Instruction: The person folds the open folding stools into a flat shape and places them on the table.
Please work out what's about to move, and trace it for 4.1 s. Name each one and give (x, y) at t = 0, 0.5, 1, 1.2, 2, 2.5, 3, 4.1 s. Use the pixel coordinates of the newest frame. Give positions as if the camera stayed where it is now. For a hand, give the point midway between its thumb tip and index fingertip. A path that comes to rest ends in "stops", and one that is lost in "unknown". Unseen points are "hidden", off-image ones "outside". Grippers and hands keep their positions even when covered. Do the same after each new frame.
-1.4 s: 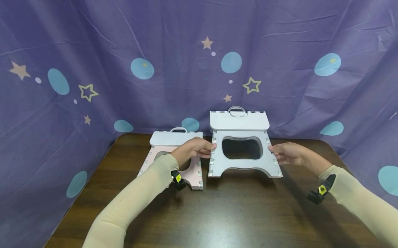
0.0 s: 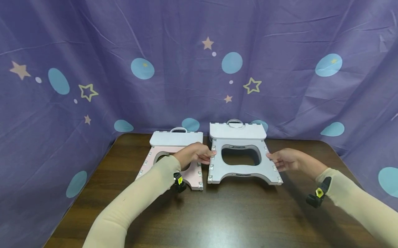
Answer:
light blue folding stool: (241, 152) (240, 155) (239, 156) (239, 157) (239, 159) stops
right hand: (262, 158) (261, 160) (260, 162) (260, 162) (260, 165) stops

